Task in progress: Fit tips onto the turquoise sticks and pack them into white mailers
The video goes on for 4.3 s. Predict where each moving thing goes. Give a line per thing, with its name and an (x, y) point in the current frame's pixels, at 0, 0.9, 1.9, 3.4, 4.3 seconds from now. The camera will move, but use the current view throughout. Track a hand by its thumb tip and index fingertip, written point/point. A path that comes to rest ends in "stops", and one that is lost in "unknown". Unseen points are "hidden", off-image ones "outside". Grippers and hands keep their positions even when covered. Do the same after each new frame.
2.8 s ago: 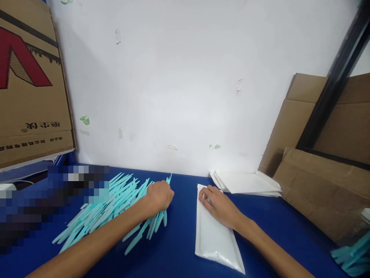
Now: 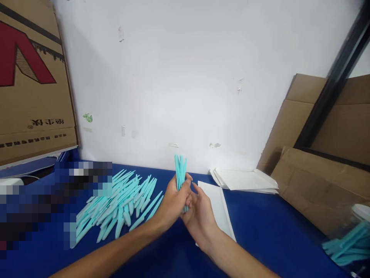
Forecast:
bunch of turquoise sticks: (182, 181) (179, 198) (179, 198) (180, 200) (180, 201)
left hand: (193, 182)/(192, 182) (187, 191)/(194, 204) (187, 189)/(187, 195) (187, 206)/(198, 215) (181, 212)/(200, 208)
right hand: (193, 183)/(185, 190) (191, 180)/(189, 190) (190, 182)/(195, 191) (191, 181)/(193, 190) (190, 183)/(190, 188)

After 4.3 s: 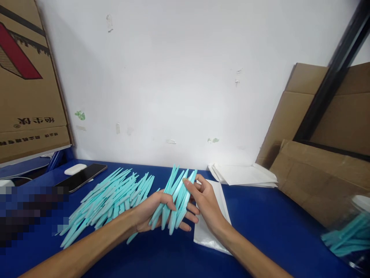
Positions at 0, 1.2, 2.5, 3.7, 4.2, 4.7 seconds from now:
left hand: (178, 210)/(197, 204) (174, 214)/(196, 219) (170, 214)/(193, 217) (195, 207)/(188, 205) (191, 198)/(176, 210) (186, 193)/(170, 207)
right hand: (187, 179)/(187, 184) (186, 180)/(187, 187) (186, 180)/(187, 187) (178, 185)/(177, 188) (196, 169)/(185, 171) (240, 174)/(252, 172)

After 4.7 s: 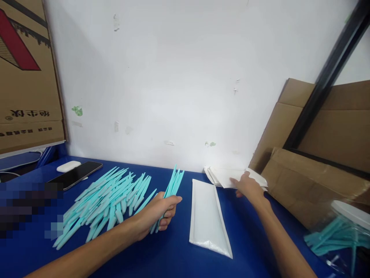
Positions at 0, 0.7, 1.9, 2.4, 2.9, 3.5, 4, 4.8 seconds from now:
bunch of turquoise sticks: (170, 195) (159, 184) (170, 189) (177, 201) (182, 208) (218, 186) (215, 187) (219, 188)
white bubble mailer: (237, 177) (219, 170) (187, 205) (174, 193) (174, 193) (184, 203) (186, 207) (193, 206)
left hand: (185, 195)/(169, 208) (173, 180)/(164, 194) (185, 189)/(173, 200) (187, 209)/(183, 212) unknown
right hand: (234, 178)/(246, 177) (234, 157)/(224, 163) (190, 182)/(190, 189) (160, 209)/(160, 206) (164, 202)/(167, 220) (224, 160)/(223, 181) (220, 162)/(220, 180) (211, 164)/(221, 177)

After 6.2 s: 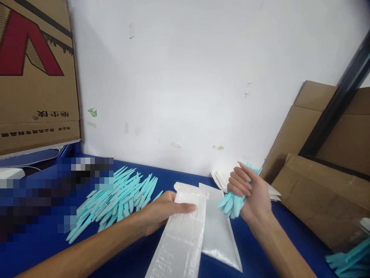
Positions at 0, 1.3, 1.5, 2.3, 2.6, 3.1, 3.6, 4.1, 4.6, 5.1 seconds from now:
bunch of turquoise sticks: (239, 193) (215, 198) (218, 196) (216, 197) (216, 197) (207, 197) (201, 190) hidden hidden hidden
white bubble mailer: (182, 236) (199, 250) (201, 249) (200, 247) (199, 247) (192, 244) (188, 236) (184, 231) (180, 227) (183, 229)
left hand: (198, 208)/(193, 209) (211, 251)/(216, 236) (210, 249)/(216, 235) (209, 250)/(208, 236) (208, 245)/(208, 234) (208, 230)/(212, 214) (204, 214)/(205, 197) (197, 196)/(197, 185) (184, 176)/(188, 175) (186, 178)/(183, 171)
right hand: (237, 164)/(247, 181) (214, 170)/(215, 185) (216, 169)/(217, 183) (214, 170)/(213, 183) (214, 169)/(213, 183) (197, 182)/(190, 189) (211, 173)/(194, 178) (206, 177)/(196, 178) (199, 181)/(199, 171) (202, 177)/(202, 183)

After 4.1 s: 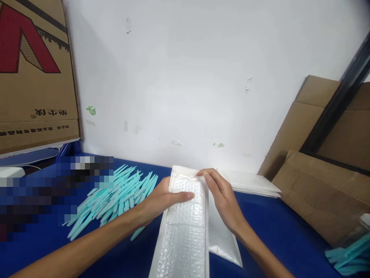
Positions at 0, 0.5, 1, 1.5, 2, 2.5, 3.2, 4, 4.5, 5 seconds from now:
white bubble mailer: (184, 228) (180, 224) (183, 226) (181, 228) (183, 230) (181, 233) (217, 230) (216, 222) (211, 214) (203, 200)
white bubble mailer: (222, 236) (222, 236) (222, 236) (222, 236) (222, 236) (222, 236) (222, 236) (221, 246) (221, 251) (208, 227)
left hand: (197, 194)/(197, 182) (184, 173)/(188, 172) (186, 176)/(184, 169) (182, 176)/(179, 174) (181, 181)/(182, 179) (189, 194)/(194, 190) (217, 257)/(217, 257) (213, 263)/(210, 221) (211, 255)/(212, 221) (194, 226)/(201, 210)
right hand: (207, 174)/(196, 175) (199, 178)/(199, 168) (203, 175)/(202, 181) (205, 173)/(198, 175) (202, 177)/(198, 174) (206, 190)/(201, 192) (216, 181)/(215, 185) (215, 185)/(220, 188) (210, 188)/(214, 186) (203, 189)/(205, 183)

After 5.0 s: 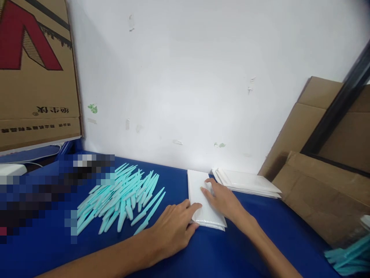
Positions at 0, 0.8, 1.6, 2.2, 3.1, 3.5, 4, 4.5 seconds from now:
small bunch of turquoise sticks: hidden (150, 189) (156, 196) (155, 190) (186, 189) (187, 192) stops
left hand: (196, 225)/(203, 209) (147, 188)/(150, 190) (156, 195)/(154, 199) (162, 186)/(157, 193) (194, 184)/(194, 198) (192, 183)/(194, 197) (192, 182)/(196, 195) (187, 177)/(192, 192)
right hand: (204, 188)/(206, 183) (207, 183)/(207, 183) (205, 185)/(204, 187) (205, 186)/(204, 187) (197, 181)/(195, 189) (196, 181)/(193, 189) (198, 180)/(193, 186) (203, 177)/(200, 186)

